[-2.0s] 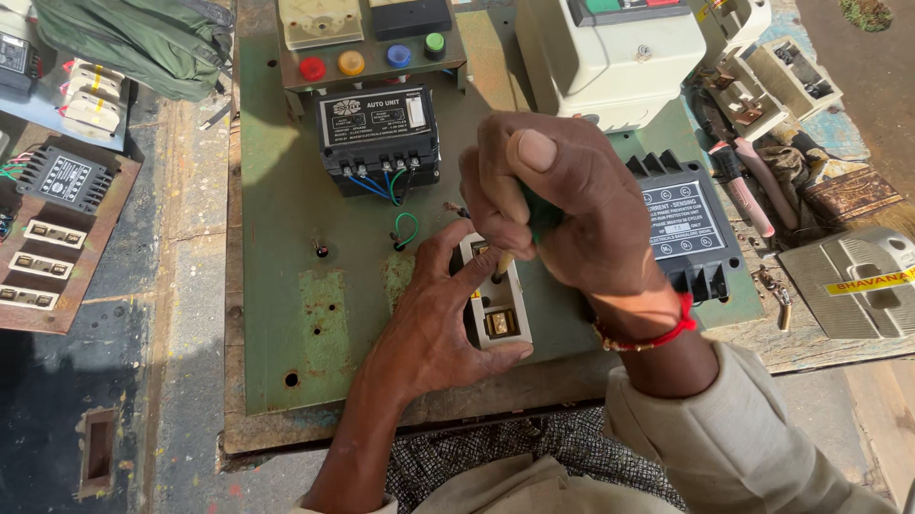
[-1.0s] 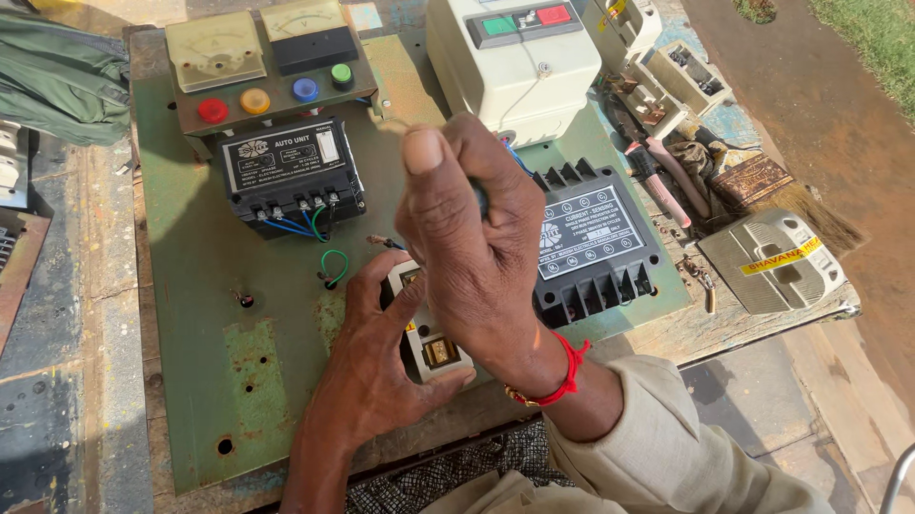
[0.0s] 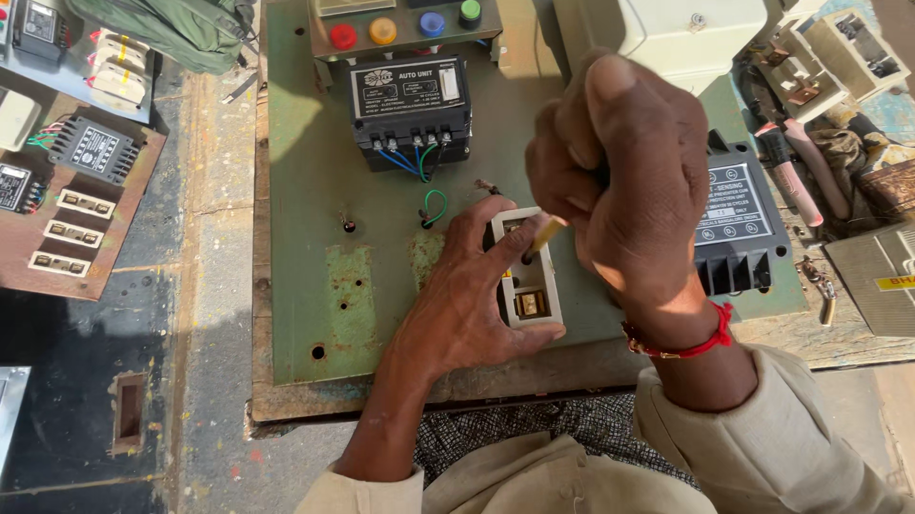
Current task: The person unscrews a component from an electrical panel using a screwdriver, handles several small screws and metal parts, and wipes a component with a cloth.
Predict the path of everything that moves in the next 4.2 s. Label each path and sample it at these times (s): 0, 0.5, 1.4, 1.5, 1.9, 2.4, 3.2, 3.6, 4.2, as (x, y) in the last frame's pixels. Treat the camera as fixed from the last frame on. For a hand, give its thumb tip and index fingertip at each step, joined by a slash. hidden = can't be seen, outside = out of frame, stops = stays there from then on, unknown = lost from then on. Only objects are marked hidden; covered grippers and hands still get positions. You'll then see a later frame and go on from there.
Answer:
green-handled screwdriver with yellow shaft: (558, 218) (540, 229) (573, 187) (599, 192) (568, 179) (581, 165) (574, 167) (570, 176) (572, 180)
left hand: (551, 340)/(545, 216) (548, 335)/(544, 218) (539, 338)/(538, 215) (534, 339)/(539, 221) (540, 342)/(513, 202) (502, 203)/(501, 184) (478, 206)/(490, 188) (477, 192)/(489, 175) (550, 330)/(527, 204)
right hand: (613, 82)/(602, 185) (567, 111)/(605, 200) (570, 73)/(573, 165) (566, 117)/(594, 182) (551, 56)/(546, 146) (553, 146)/(542, 103) (561, 176)/(557, 75) (557, 201)/(545, 101) (558, 196)/(549, 102)

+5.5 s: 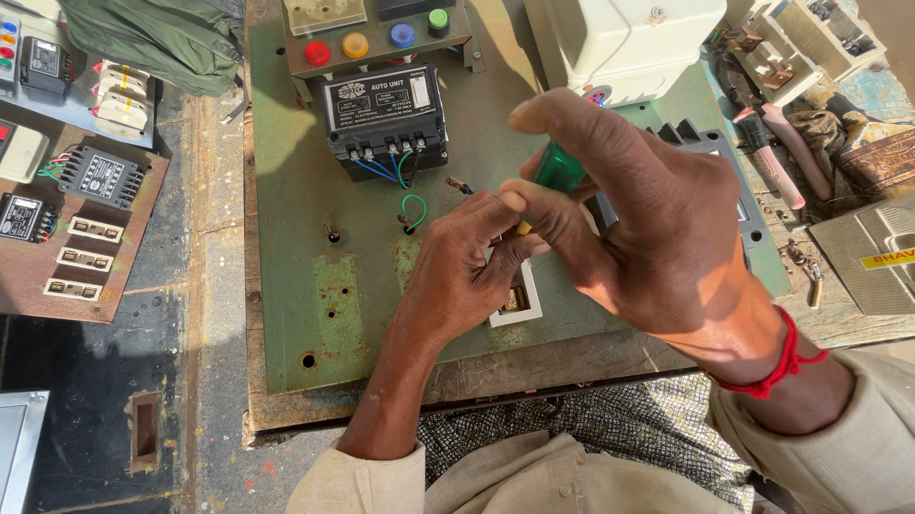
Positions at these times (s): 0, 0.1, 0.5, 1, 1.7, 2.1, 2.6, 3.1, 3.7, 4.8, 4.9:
green-handled screwdriver with yellow shaft: (550, 183) (561, 197) (545, 189) (541, 190) (531, 200) (537, 193) (525, 193) (543, 193) (520, 191) (495, 220) (518, 220)
left hand: (544, 242)/(546, 206) (544, 242)/(544, 224) (547, 239)/(542, 224) (539, 243)/(539, 223) (547, 328)/(517, 217) (540, 333)/(521, 231) (538, 329)/(517, 226) (536, 333)/(518, 226) (537, 331)/(517, 217) (544, 330)/(533, 246) (540, 328)/(521, 219)
right hand: (515, 197)/(533, 114) (513, 208)/(537, 136) (516, 217)/(527, 129) (523, 212)/(512, 133) (530, 232)/(498, 146) (506, 225)/(503, 148) (519, 226)/(476, 131) (531, 223)/(510, 135) (502, 225)/(504, 128) (466, 143)/(523, 222) (513, 121)/(509, 203)

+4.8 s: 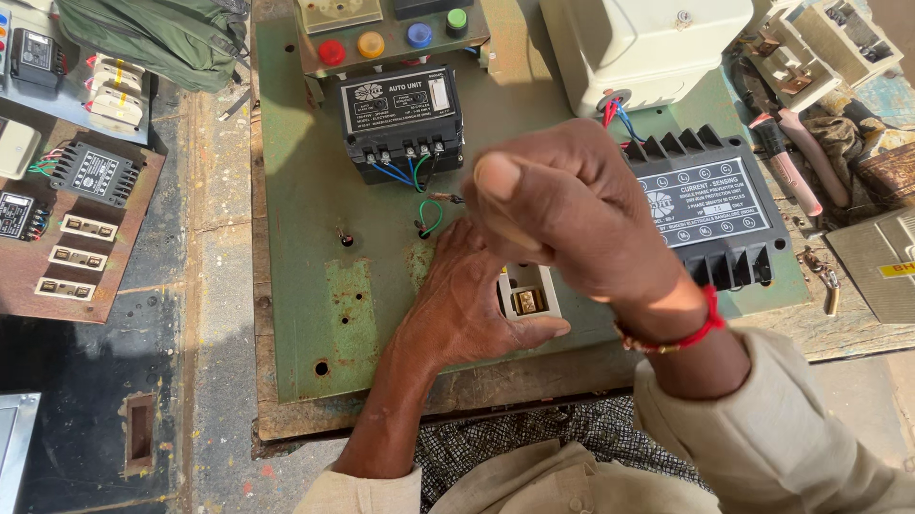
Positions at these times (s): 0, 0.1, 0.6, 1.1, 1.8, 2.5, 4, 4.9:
green-handled screwdriver with yellow shaft: (526, 228) (547, 228) (543, 239) (542, 195) (531, 227) (529, 244) (558, 226) (568, 204)
left hand: (557, 336)/(548, 252) (553, 334)/(536, 225) (555, 338)/(540, 230) (554, 341)/(537, 222) (560, 341)/(539, 243) (555, 336)/(545, 233) (550, 349)/(539, 236) (551, 347)/(537, 235)
right hand: (502, 151)/(552, 230) (547, 130)/(537, 210) (603, 122)/(589, 220) (558, 107)/(570, 211) (543, 129)/(577, 215) (574, 137)/(564, 212) (643, 108)/(611, 157) (564, 202)/(555, 131)

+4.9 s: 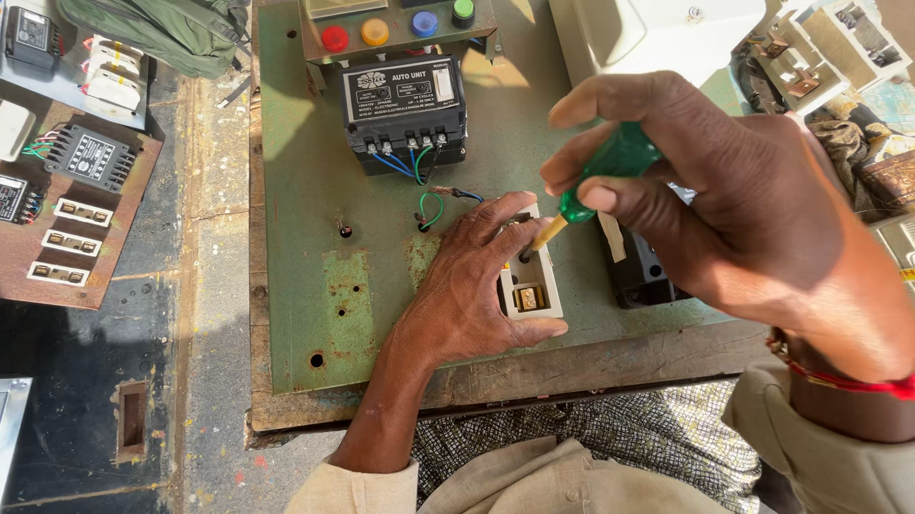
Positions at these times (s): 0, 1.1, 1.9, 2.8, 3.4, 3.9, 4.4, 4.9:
green-handled screwdriver with yellow shaft: (589, 191) (587, 186) (605, 172) (618, 212) (563, 213) (583, 221) (572, 216) (562, 219)
left hand: (556, 338)/(545, 225) (548, 339)/(542, 220) (515, 271)/(533, 261) (521, 284)/(542, 249) (547, 336)/(541, 234) (546, 345)/(546, 239) (546, 343)/(546, 242) (542, 338)/(546, 235)
right hand: (585, 189)/(578, 114) (575, 198)/(572, 127) (673, 109)/(622, 129) (647, 216)/(652, 274) (543, 129)/(584, 198) (586, 124)/(587, 211) (587, 122)/(580, 208) (586, 115)/(563, 191)

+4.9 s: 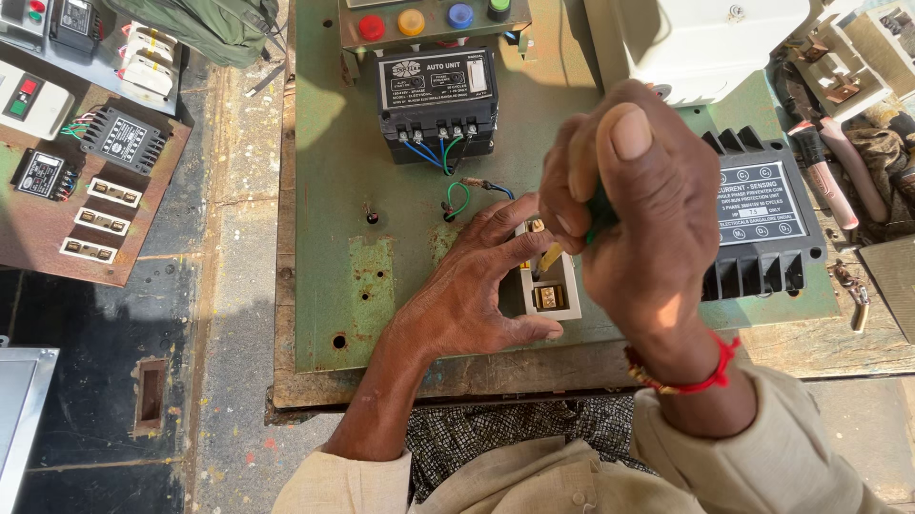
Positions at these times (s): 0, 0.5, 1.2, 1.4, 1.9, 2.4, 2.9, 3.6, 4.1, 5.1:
green-handled screwdriver with yellow shaft: (590, 221) (565, 249) (574, 193) (565, 248) (574, 231) (551, 234) (546, 234) (601, 172) (600, 181) (600, 184)
left hand: (555, 339)/(565, 235) (548, 335)/(554, 250) (548, 336)/(565, 249) (551, 334)/(564, 245) (550, 337)/(562, 262) (551, 333)/(553, 243) (540, 316)/(554, 254) (553, 248)/(568, 224) (565, 251)/(564, 216) (580, 244)/(586, 219)
right hand: (623, 118)/(591, 193) (574, 173)/(552, 201) (557, 157)/(607, 208) (580, 144)/(574, 206) (539, 182)/(548, 235) (539, 185)/(561, 245) (530, 156)/(567, 230) (663, 58)/(600, 151) (695, 60)/(607, 143) (608, 102)/(612, 191)

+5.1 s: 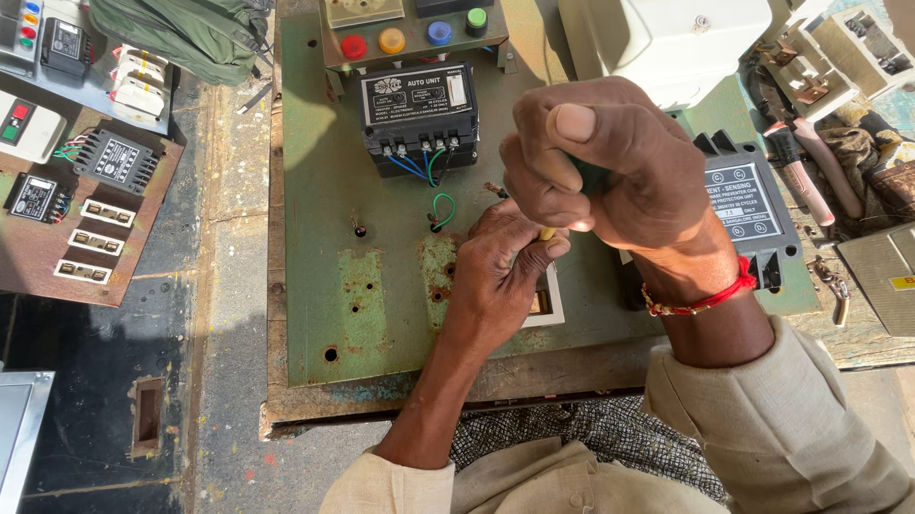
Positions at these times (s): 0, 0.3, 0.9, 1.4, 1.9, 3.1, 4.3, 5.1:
green-handled screwdriver with yellow shaft: (579, 186) (570, 228) (560, 239) (591, 193) (585, 185) (579, 182) (580, 229) (588, 195)
left hand: (566, 245)/(572, 221) (572, 255)/(572, 229) (567, 262)/(568, 241) (563, 253)/(567, 237) (561, 246)/(570, 231) (556, 248)/(570, 236) (573, 245)/(567, 229) (569, 233)/(579, 219)
right hand: (581, 108)/(591, 192) (618, 94)/(602, 184) (598, 109)/(586, 187) (586, 105)/(584, 174) (555, 113)/(545, 190) (585, 119)/(611, 180) (641, 92)/(608, 182) (590, 86)/(601, 185)

